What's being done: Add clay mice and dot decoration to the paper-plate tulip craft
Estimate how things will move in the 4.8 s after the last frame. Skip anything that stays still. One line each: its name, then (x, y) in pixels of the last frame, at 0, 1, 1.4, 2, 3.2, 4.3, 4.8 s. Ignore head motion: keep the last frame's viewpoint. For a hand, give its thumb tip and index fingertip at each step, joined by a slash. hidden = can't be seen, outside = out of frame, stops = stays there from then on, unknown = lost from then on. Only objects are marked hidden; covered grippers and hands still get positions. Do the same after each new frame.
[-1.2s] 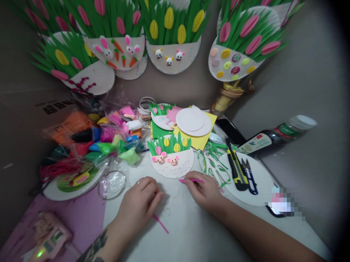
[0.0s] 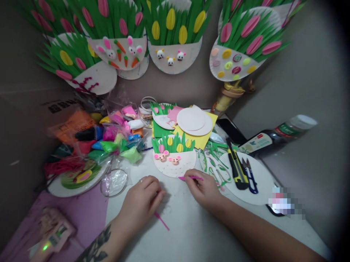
pink plastic clay knife tool: (191, 178) (191, 178) (193, 177) (206, 176) (202, 183) (195, 182) (191, 185)
left hand: (161, 192)/(160, 196) (162, 191)/(161, 196) (163, 191)/(162, 194) (177, 179)/(177, 178) (174, 184)/(175, 185) (164, 185)/(166, 186) (170, 184)/(169, 188)
right hand: (188, 177)/(185, 181) (188, 177)/(184, 181) (189, 176)/(186, 180) (202, 174)/(200, 177) (198, 182)/(195, 186) (191, 183)/(187, 185) (187, 184)/(183, 186)

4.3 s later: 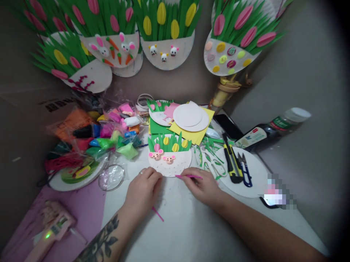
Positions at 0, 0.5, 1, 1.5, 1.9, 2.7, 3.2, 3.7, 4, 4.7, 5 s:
pink plastic clay knife tool: (189, 176) (185, 179) (184, 179) (188, 177) (195, 174) (195, 173) (185, 175) stops
left hand: (159, 179)/(161, 180) (165, 179)/(164, 182) (167, 177)/(166, 180) (169, 178)/(169, 178) (169, 179)/(170, 178) (156, 173)/(156, 174) (162, 179)/(163, 181) (166, 176)/(166, 179) (164, 176)/(166, 179) (162, 175)/(162, 178) (162, 175)/(163, 178)
right hand: (184, 177)/(181, 179) (180, 178)/(177, 180) (180, 178)/(176, 180) (185, 176)/(182, 178) (190, 173)/(188, 176) (191, 172)/(188, 175) (181, 176)/(178, 177) (181, 177)/(178, 179) (181, 175)/(178, 178) stops

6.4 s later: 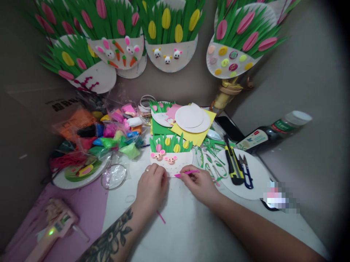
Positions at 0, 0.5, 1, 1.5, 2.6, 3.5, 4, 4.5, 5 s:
pink plastic clay knife tool: (186, 173) (187, 174) (197, 169) (197, 170) (197, 170) (198, 171) (195, 171) (190, 172) (190, 172)
left hand: (164, 176)/(164, 178) (165, 177)/(166, 179) (172, 177)/(172, 178) (171, 178)/(173, 178) (174, 177)/(173, 178) (171, 178)/(173, 178) (150, 169)/(150, 170) (166, 184)/(173, 180) (168, 184)/(173, 180)
right hand: (182, 174)/(181, 176) (182, 174)/(181, 177) (191, 168)/(190, 171) (191, 170)/(190, 174) (191, 170)/(188, 173) (193, 170)/(191, 173) (190, 171)/(187, 174) (187, 172)/(185, 175) (187, 172)/(184, 175)

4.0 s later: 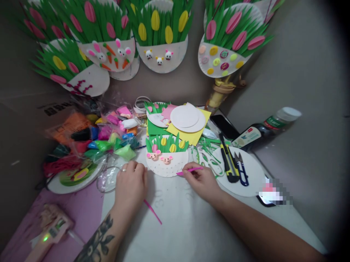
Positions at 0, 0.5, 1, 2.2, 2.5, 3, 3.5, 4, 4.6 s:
pink plastic clay knife tool: (190, 170) (185, 171) (184, 172) (184, 175) (185, 175) (188, 174) (198, 167) (200, 166) (185, 170)
left hand: (145, 170)/(145, 171) (163, 185)/(169, 180) (164, 184)/(169, 180) (165, 186)/(168, 185) (165, 187)/(169, 186) (169, 182)/(169, 181) (170, 179)/(169, 179) (164, 179)/(165, 179) (152, 186)/(156, 185)
right hand: (185, 170)/(183, 174) (182, 172)/(180, 175) (182, 172)/(179, 175) (182, 173)/(180, 179) (183, 173)/(181, 178) (185, 173)/(183, 177) (195, 165)/(193, 168) (196, 165)/(194, 168) (181, 168)/(179, 171)

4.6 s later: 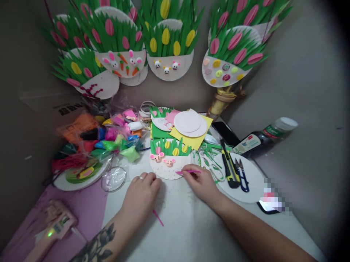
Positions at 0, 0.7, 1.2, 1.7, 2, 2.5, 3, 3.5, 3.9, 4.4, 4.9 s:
paper-plate tulip basket with pink clay mice: (170, 159) (170, 159) (170, 159) (170, 159) (170, 159) (170, 159) (170, 159) (170, 161) (187, 132) (170, 119) (186, 120)
pink plastic clay knife tool: (188, 172) (185, 171) (184, 171) (183, 171) (183, 171) (169, 195) (158, 204) (139, 206) (132, 196) stops
left hand: (156, 187)/(158, 187) (156, 187)/(158, 186) (154, 190)/(158, 189) (154, 189)/(158, 189) (154, 190)/(158, 188) (163, 187)/(163, 201) (158, 201)/(160, 205) (133, 200)/(136, 205) (147, 149)/(153, 139) (139, 129)/(142, 132) (132, 127)/(134, 123)
right hand: (184, 171)/(182, 173) (179, 170)/(178, 173) (180, 170)/(178, 173) (180, 170)/(177, 173) (181, 169)/(178, 172) (175, 203)/(160, 198) (192, 163)/(191, 159) (190, 163)/(197, 155) (226, 142)/(236, 133) (213, 114)/(213, 114) (215, 124)/(216, 129)

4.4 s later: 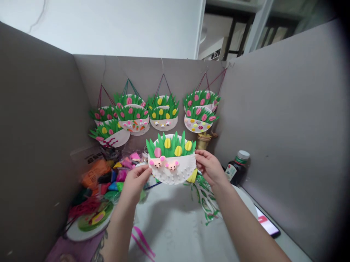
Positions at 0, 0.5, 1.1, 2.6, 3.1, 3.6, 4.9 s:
paper-plate tulip basket with pink clay mice: (172, 159) (182, 159) (178, 186) (179, 195) (173, 197) (172, 202) (173, 204)
left hand: (155, 168)/(155, 170) (149, 167)/(148, 164) (194, 212)/(194, 204) unknown
right hand: (195, 155)/(196, 155) (200, 160)/(202, 164) (194, 180)/(196, 184) (195, 190)/(196, 198) (191, 192)/(189, 194) (192, 192)/(189, 189) (193, 205)/(190, 205)

